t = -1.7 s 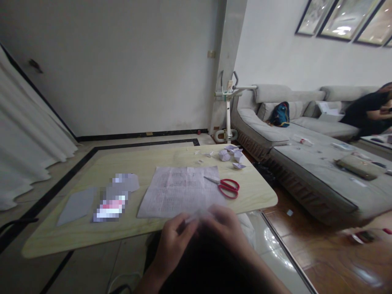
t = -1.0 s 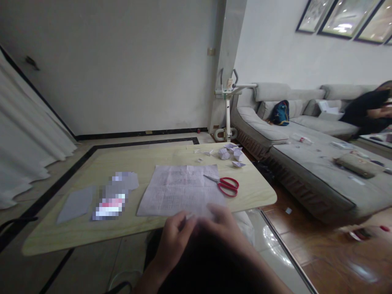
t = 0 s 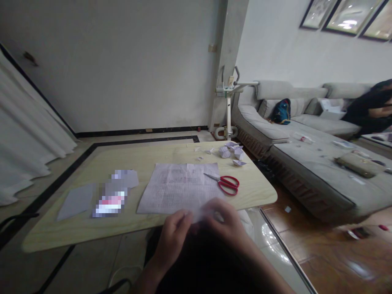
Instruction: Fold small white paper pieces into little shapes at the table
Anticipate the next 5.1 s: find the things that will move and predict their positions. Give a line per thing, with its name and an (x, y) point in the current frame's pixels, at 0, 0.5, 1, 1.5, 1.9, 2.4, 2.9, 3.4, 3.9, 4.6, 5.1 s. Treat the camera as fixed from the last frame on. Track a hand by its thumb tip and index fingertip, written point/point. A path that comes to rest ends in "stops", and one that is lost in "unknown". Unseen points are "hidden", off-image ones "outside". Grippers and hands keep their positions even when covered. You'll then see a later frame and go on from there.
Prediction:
left hand: (193, 212)/(193, 228) (194, 209)/(195, 218) (194, 209)/(192, 222) (196, 212)/(195, 225) (195, 212)/(191, 226) (200, 216)/(195, 227) (196, 212)/(198, 227) (198, 213)/(196, 222) (198, 216)/(197, 226) (197, 214)/(197, 223) (192, 210)/(192, 232)
right hand: (206, 215)/(205, 211) (205, 218)/(201, 223) (204, 221)/(197, 220) (206, 218)/(199, 221) (203, 217)/(199, 219) (206, 211)/(205, 202) (201, 214)/(203, 224) (203, 211)/(206, 228) (201, 214)/(209, 227) (201, 218)/(204, 225) (203, 212)/(212, 228)

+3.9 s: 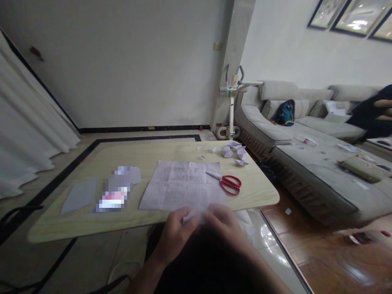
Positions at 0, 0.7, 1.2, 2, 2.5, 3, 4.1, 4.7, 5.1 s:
small white folded paper piece: (196, 214) (198, 214) (201, 214) (202, 213) (202, 211) (204, 213) (199, 215) stops
left hand: (200, 214)/(198, 224) (198, 212)/(198, 221) (194, 208)/(193, 230) (197, 217)/(199, 212) (195, 215)/(201, 210) (195, 213)/(199, 211) (195, 210)/(199, 217) (193, 208)/(195, 215) (193, 206)/(196, 216)
right hand: (203, 212)/(211, 225) (203, 217)/(206, 223) (205, 210)/(214, 227) (207, 218)/(211, 209) (207, 214)/(205, 213) (204, 216)/(202, 213) (205, 210)/(204, 216) (203, 210)/(204, 215) (204, 210)/(206, 217)

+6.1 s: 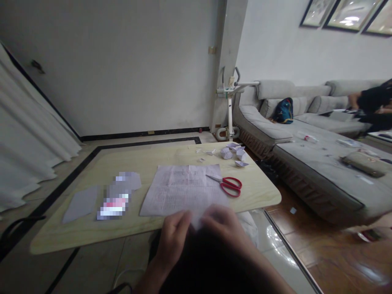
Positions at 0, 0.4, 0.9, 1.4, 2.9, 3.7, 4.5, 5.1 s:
small white folded paper piece: (197, 220) (195, 220) (199, 225) (201, 216) (202, 214) (200, 210) (207, 211) (210, 212)
left hand: (191, 211)/(190, 232) (189, 209)/(190, 223) (196, 215)/(196, 223) (197, 212)/(196, 224) (199, 220)/(204, 210) (198, 218)/(200, 203) (198, 215)/(201, 202) (202, 217)/(208, 207)
right hand: (203, 218)/(204, 225) (201, 220)/(204, 227) (201, 219)/(203, 220) (206, 209)/(213, 216) (202, 217)/(206, 221) (205, 217)/(203, 219) (209, 212)/(209, 215) (211, 218)/(207, 212)

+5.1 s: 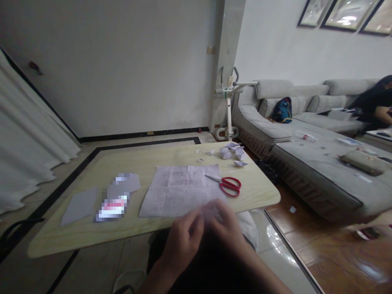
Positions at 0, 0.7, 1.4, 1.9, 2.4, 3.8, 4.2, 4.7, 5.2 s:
small white folded paper piece: (209, 212) (209, 214) (202, 218) (200, 218) (203, 221) (207, 223) (207, 223) (207, 224) (205, 226)
left hand: (201, 217)/(207, 207) (206, 224)/(209, 211) (196, 220)/(203, 211) (198, 217)/(207, 213) (200, 220)/(209, 214) (201, 225)/(213, 219) (201, 225)/(212, 218) (200, 226)/(213, 218) (198, 227)/(211, 220)
right hand: (210, 218)/(206, 212) (208, 218)/(210, 219) (208, 223)/(206, 223) (207, 225)/(200, 220) (207, 227)/(199, 222) (209, 236)/(202, 232) (209, 237)/(203, 230) (206, 236)/(202, 229) (210, 240)/(198, 230)

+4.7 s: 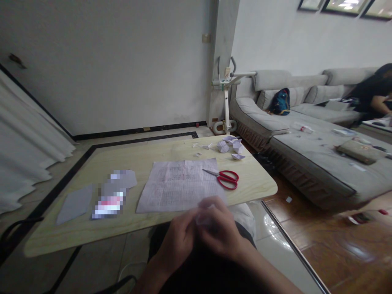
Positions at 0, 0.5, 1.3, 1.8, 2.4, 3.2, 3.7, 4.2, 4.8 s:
small white folded paper piece: (204, 217) (203, 219) (205, 211) (200, 205) (201, 205) (201, 212) (201, 214) (199, 217) (200, 218)
left hand: (197, 219)/(210, 211) (196, 220)/(208, 213) (196, 211)/(202, 206) (191, 210)/(192, 201) (193, 208)/(196, 203) (190, 206)/(196, 210) (197, 210)/(198, 206) (194, 211)/(199, 210) (196, 213)/(200, 212)
right hand: (203, 229)/(199, 222) (207, 232)/(195, 223) (209, 222)/(200, 218) (203, 216)/(206, 199) (200, 212)/(201, 203) (207, 215)/(205, 213) (211, 218)/(200, 211) (204, 210)/(204, 205) (202, 214)/(201, 204)

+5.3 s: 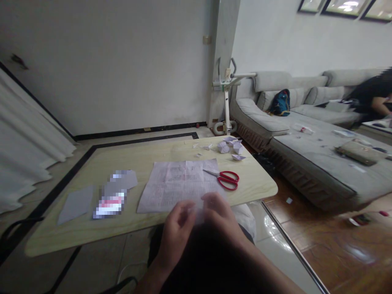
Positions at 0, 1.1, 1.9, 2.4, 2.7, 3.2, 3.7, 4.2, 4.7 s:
left hand: (194, 209)/(195, 205) (197, 210)/(196, 225) (191, 205)/(192, 217) (196, 211)/(198, 218) (201, 214)/(203, 219) (202, 212)/(199, 229) (204, 214)/(203, 231) (194, 211)/(194, 228) (195, 209)/(197, 222)
right hand: (203, 211)/(203, 203) (204, 203)/(209, 214) (204, 215)/(194, 208) (201, 207)/(207, 218) (201, 209)/(202, 211) (204, 203)/(206, 212) (204, 208)/(210, 218) (201, 211)/(211, 222) (200, 219)/(204, 225)

